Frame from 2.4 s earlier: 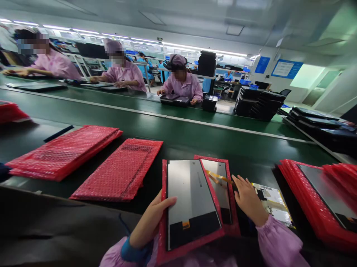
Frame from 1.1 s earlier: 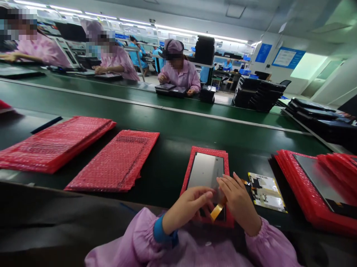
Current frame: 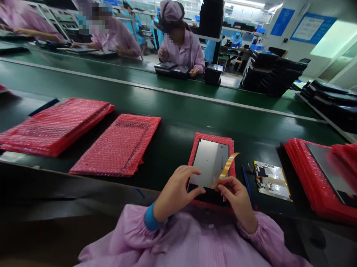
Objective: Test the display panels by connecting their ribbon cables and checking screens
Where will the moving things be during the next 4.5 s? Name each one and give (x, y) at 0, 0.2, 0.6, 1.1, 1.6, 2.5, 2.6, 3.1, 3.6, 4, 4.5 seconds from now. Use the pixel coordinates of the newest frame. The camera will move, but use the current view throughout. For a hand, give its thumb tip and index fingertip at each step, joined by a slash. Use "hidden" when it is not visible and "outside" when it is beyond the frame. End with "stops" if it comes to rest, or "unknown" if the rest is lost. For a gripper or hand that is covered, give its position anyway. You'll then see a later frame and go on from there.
orange ribbon cable: (226, 168) (229, 167) (245, 167) (218, 166) (215, 167) (212, 169) (212, 169) (211, 169) (212, 170) (211, 170) (210, 168)
left hand: (204, 191)/(202, 174) (193, 201)/(202, 185) (202, 201)/(213, 199) (203, 196)/(206, 185) (202, 196)/(204, 191) (202, 196)/(201, 186) (201, 196)/(201, 185) (202, 195)/(201, 185) (199, 196)/(206, 189) (200, 195)/(206, 186) (201, 198)/(194, 170)
right hand: (218, 185)/(221, 185) (220, 184)/(223, 184) (231, 180)/(234, 182) (209, 178)/(213, 180) (208, 179)/(211, 180) (206, 182)/(207, 182) (206, 182)/(206, 183) (205, 183)/(206, 183) (205, 183)/(205, 184) (205, 184)/(204, 183) (218, 181)/(216, 176)

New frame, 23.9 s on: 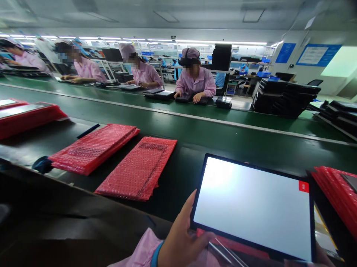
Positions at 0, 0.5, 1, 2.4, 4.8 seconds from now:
tablet display panel: (254, 208) (253, 208) (244, 202) (235, 194) (233, 206)
left hand: (208, 232)/(196, 191) (207, 231)/(195, 190) (201, 217)/(192, 183) (203, 210)/(192, 182) unknown

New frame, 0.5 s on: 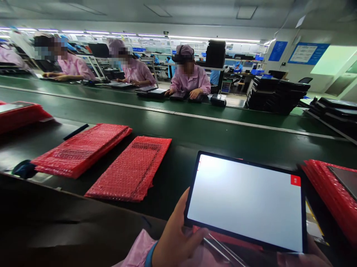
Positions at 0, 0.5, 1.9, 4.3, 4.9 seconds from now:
tablet display panel: (247, 202) (238, 197) (229, 190) (227, 202) (227, 202)
left hand: (202, 228)/(189, 188) (197, 214)/(187, 182) (198, 207)/(187, 180) unknown

